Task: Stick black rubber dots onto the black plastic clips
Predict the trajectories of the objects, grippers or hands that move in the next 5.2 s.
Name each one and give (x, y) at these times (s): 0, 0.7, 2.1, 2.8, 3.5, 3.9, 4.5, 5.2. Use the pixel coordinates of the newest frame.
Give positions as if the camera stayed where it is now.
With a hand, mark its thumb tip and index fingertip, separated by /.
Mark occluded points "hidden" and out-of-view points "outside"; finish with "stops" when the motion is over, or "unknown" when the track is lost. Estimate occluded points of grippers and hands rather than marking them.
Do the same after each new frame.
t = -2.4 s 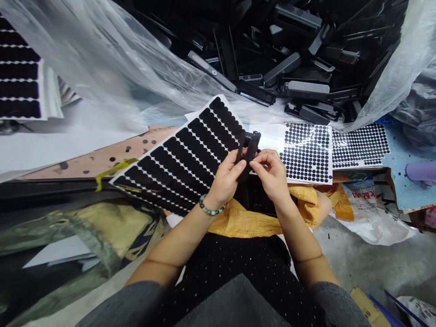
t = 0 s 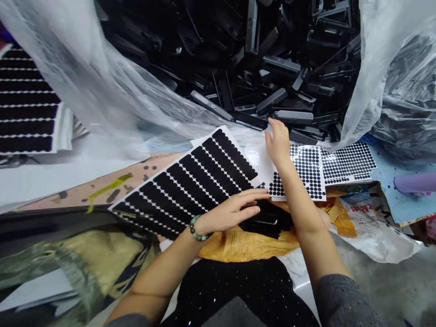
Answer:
black plastic clip: (251, 121) (247, 143) (231, 153) (238, 173) (238, 174) (248, 194) (275, 231) (275, 231)
black plastic clip: (303, 138) (303, 138) (303, 138) (303, 138) (303, 138) (303, 138) (297, 135) (272, 135)
left hand: (259, 207)/(270, 197) (247, 150)/(249, 150) (233, 165)/(237, 158) (251, 181)/(243, 164) (255, 183)/(243, 167) (259, 198)/(259, 179) (280, 163)/(281, 153) (267, 124)/(263, 126)
right hand: (265, 132)/(263, 121) (282, 171)/(280, 171) (252, 169)/(257, 167) (259, 172)/(263, 179) (261, 173)/(268, 162) (282, 159)/(275, 157) (300, 144)/(301, 130) (276, 179)/(275, 181)

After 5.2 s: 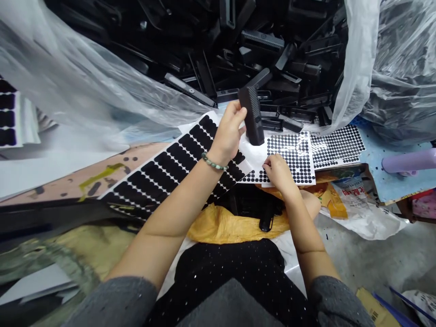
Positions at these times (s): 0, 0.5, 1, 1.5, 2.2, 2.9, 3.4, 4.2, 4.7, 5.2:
black plastic clip: (251, 115) (237, 152) (231, 155) (216, 149) (222, 156) (224, 157) (224, 160) (251, 189) hidden hidden
black plastic clip: hidden (253, 125) (253, 125) (253, 125) (253, 125) (253, 125) (253, 125) (253, 125) (244, 110) (242, 159)
left hand: (247, 105)/(244, 108) (239, 146)/(241, 140) (233, 154)/(236, 146) (218, 143)/(215, 140) (228, 167)/(213, 150) (230, 170)/(212, 152) (233, 173)/(212, 157) (249, 135)/(243, 116) (253, 122)/(247, 111) (242, 158)/(245, 152)
right hand: (265, 165)/(264, 167) (251, 155)/(254, 158) (235, 158)/(244, 163) (242, 159)/(242, 163) (249, 155)/(254, 162) (253, 156)/(256, 163) (252, 157)/(254, 162) (265, 178)/(261, 168) (263, 174)/(260, 175) (253, 163)/(255, 164)

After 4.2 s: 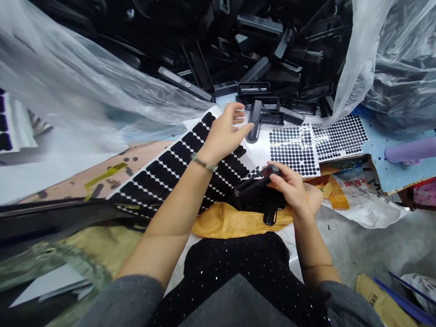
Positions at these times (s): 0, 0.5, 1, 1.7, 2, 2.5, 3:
black plastic clip: (255, 121) (243, 103) (244, 154) (218, 149) (224, 145) (230, 155) (231, 156)
left hand: (250, 129)/(243, 109) (253, 115)/(246, 104) (245, 154)/(247, 147) (219, 151)/(222, 143) (224, 142)/(224, 137) (236, 164)/(222, 147) (238, 166)/(222, 150)
right hand: (268, 173)/(264, 163) (265, 168)/(263, 170) (256, 158)/(258, 159) (242, 153)/(249, 147) (243, 154)/(243, 157) (254, 152)/(256, 160) (253, 152)/(254, 159)

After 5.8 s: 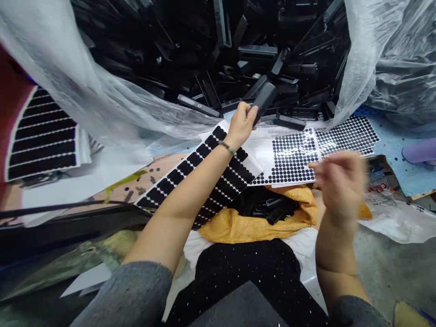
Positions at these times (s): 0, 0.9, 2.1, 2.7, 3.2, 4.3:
black plastic clip: (262, 101) (238, 163) (231, 163) (231, 150) (234, 156) (234, 162)
left hand: (254, 107)/(257, 111) (240, 162)/(241, 159) (226, 166)/(230, 161) (235, 150)/(235, 146) (242, 163)/(230, 149) (246, 167)/(228, 157)
right hand: (303, 164)/(299, 161) (263, 155)/(267, 156) (235, 164)/(249, 159) (253, 153)/(254, 152) (251, 151)/(257, 158) (240, 159)/(249, 147)

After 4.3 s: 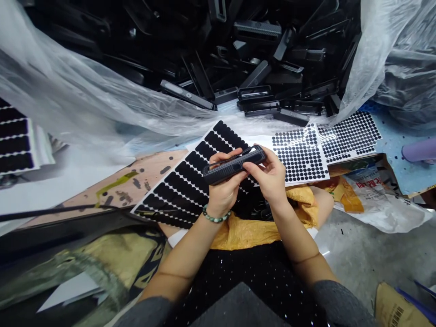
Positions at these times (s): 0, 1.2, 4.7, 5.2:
black plastic clip: hidden (249, 147) hidden (168, 179)
left hand: (249, 171)/(228, 159) (249, 143)/(248, 147) unknown
right hand: (241, 161)/(250, 145) (277, 157)/(277, 157) (283, 209)/(299, 207) (299, 172)/(295, 169)

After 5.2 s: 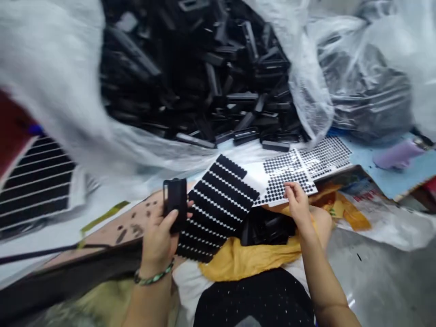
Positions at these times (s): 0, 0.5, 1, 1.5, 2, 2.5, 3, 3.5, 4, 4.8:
black plastic clip: (175, 204) (191, 200) (231, 168) (231, 189) (235, 191) (240, 189) hidden hidden hidden hidden
black plastic clip: (276, 145) (276, 145) (276, 145) (276, 145) (276, 145) (276, 145) (274, 145) (249, 184) (237, 184) (241, 182)
large sheet of black oblong rubber pads: (213, 207) (193, 205) (191, 201) (188, 200) stops
left hand: (179, 205)/(177, 198) (193, 202)/(193, 193) (232, 167)/(233, 165) (231, 188)/(237, 181) (237, 192)/(240, 185) (244, 196)/(242, 188) (257, 227)/(264, 208) (252, 190)/(249, 179) (239, 187)/(236, 184) (241, 190)/(239, 182)
right hand: (284, 186)/(281, 185) (235, 174)/(240, 170) (246, 175)/(245, 178) (241, 175)/(247, 179) (243, 181)/(246, 185) (242, 186)/(248, 168) (276, 152)/(273, 146) (261, 175)/(253, 171) (265, 172)/(264, 173) (240, 184)/(246, 187)

